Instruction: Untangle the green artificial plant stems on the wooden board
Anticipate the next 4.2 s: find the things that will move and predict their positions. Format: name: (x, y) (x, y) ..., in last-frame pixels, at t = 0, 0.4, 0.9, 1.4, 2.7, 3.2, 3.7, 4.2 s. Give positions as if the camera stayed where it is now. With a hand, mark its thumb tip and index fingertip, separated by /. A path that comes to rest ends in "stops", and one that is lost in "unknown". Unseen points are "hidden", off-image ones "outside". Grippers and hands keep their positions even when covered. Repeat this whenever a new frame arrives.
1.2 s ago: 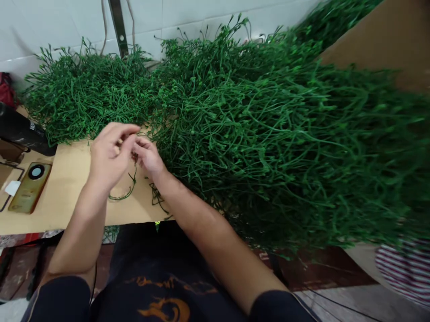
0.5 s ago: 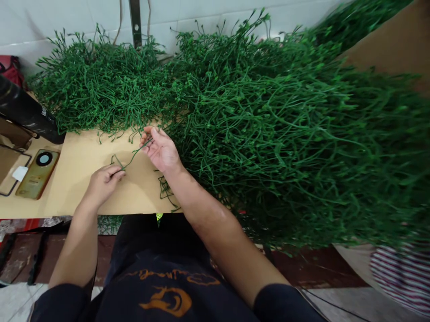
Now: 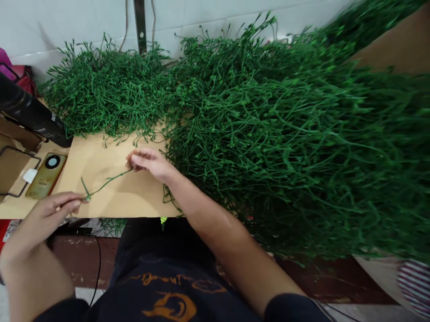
small tangle of green stems: hidden hidden hidden hidden (136, 163) (143, 150) (141, 149) (137, 149)
right hand: (128, 158)/(129, 160) (123, 176)/(123, 177) (124, 172)/(124, 174) (124, 167)/(124, 170) (126, 146)/(133, 155) (149, 134)/(129, 154) (138, 140)/(134, 157) (135, 157)/(140, 165)

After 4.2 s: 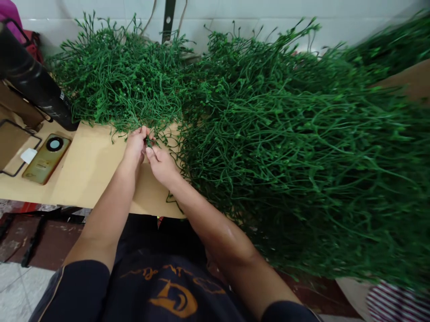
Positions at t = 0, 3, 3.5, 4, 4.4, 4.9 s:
small tangle of green stems: (148, 142) (163, 139) (167, 142) (160, 134) (153, 127) (149, 128)
left hand: (147, 125)/(147, 132) (167, 127)/(168, 133) (170, 131)/(172, 138) (174, 142)/(177, 144) (150, 109)/(149, 126) (147, 108)/(150, 115)

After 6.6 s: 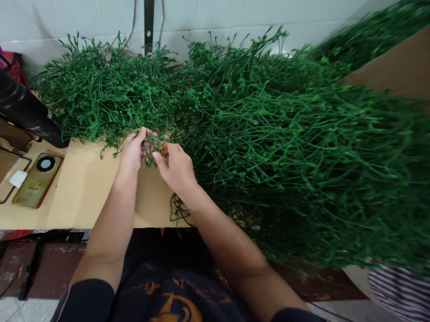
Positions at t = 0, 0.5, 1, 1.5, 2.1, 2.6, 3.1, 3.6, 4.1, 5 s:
small tangle of green stems: (153, 148) (151, 149) (149, 150) (138, 145) (155, 145) (150, 145) (150, 155) (157, 153) (161, 149) (166, 146)
left hand: (147, 125)/(149, 133) (149, 126)/(151, 133) (147, 128)/(149, 137) (128, 125)/(131, 132) (145, 128)/(152, 131) (145, 127)/(148, 131) (140, 131)/(143, 135) (146, 125)/(148, 132) (157, 123)/(159, 133) (167, 130)/(165, 133)
right hand: (153, 153)/(159, 153) (153, 147)/(160, 154) (150, 160)/(158, 168) (138, 227)/(142, 238) (167, 153)/(171, 145) (150, 155)/(153, 166) (149, 191)/(157, 203) (176, 169)/(173, 183) (176, 158)/(182, 169) (169, 153)/(177, 163)

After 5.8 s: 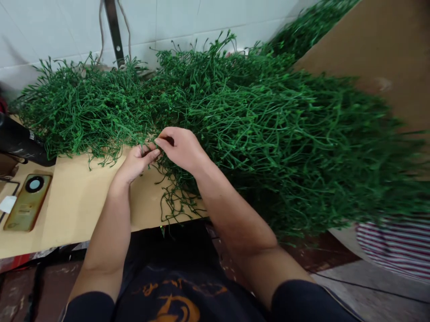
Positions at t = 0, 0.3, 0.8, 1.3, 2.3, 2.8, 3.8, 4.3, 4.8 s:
small tangle of green stems: (154, 150) (161, 147) (153, 143) (148, 142) (118, 151) (158, 151) (147, 147) hidden hidden
left hand: (166, 149)/(156, 158) (168, 147)/(157, 152) (157, 142)/(150, 147) (151, 140)/(148, 144) (109, 128)/(114, 143) (159, 148)/(157, 148) (141, 133)/(142, 140) (145, 139)/(133, 117) (159, 143)/(156, 147)
right hand: (158, 138)/(161, 145) (164, 126)/(166, 133) (151, 112)/(153, 120) (150, 116)/(156, 126) (143, 187)/(158, 201) (158, 132)/(165, 135) (153, 143)/(158, 147) (151, 148)/(158, 155) (153, 146)/(163, 157)

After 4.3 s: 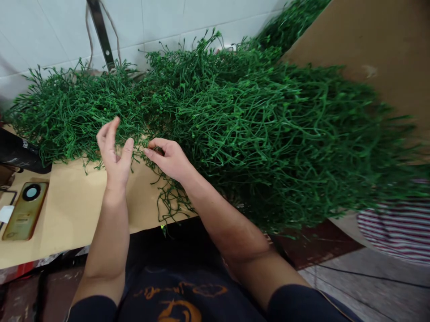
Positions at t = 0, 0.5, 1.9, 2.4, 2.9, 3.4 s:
thin green artificial stem: (146, 151) (148, 149) (174, 150) (180, 138) (176, 138) (170, 136)
left hand: (135, 143)/(123, 122) (150, 146)/(148, 149) (154, 142)/(155, 148) (150, 140)/(156, 131) (156, 144)/(157, 146) (162, 148)/(164, 139)
right hand: (143, 151)/(150, 157) (143, 149)/(155, 158) (179, 152)/(181, 163) (178, 146)/(177, 158) (187, 124)/(172, 129) (169, 140)/(166, 128)

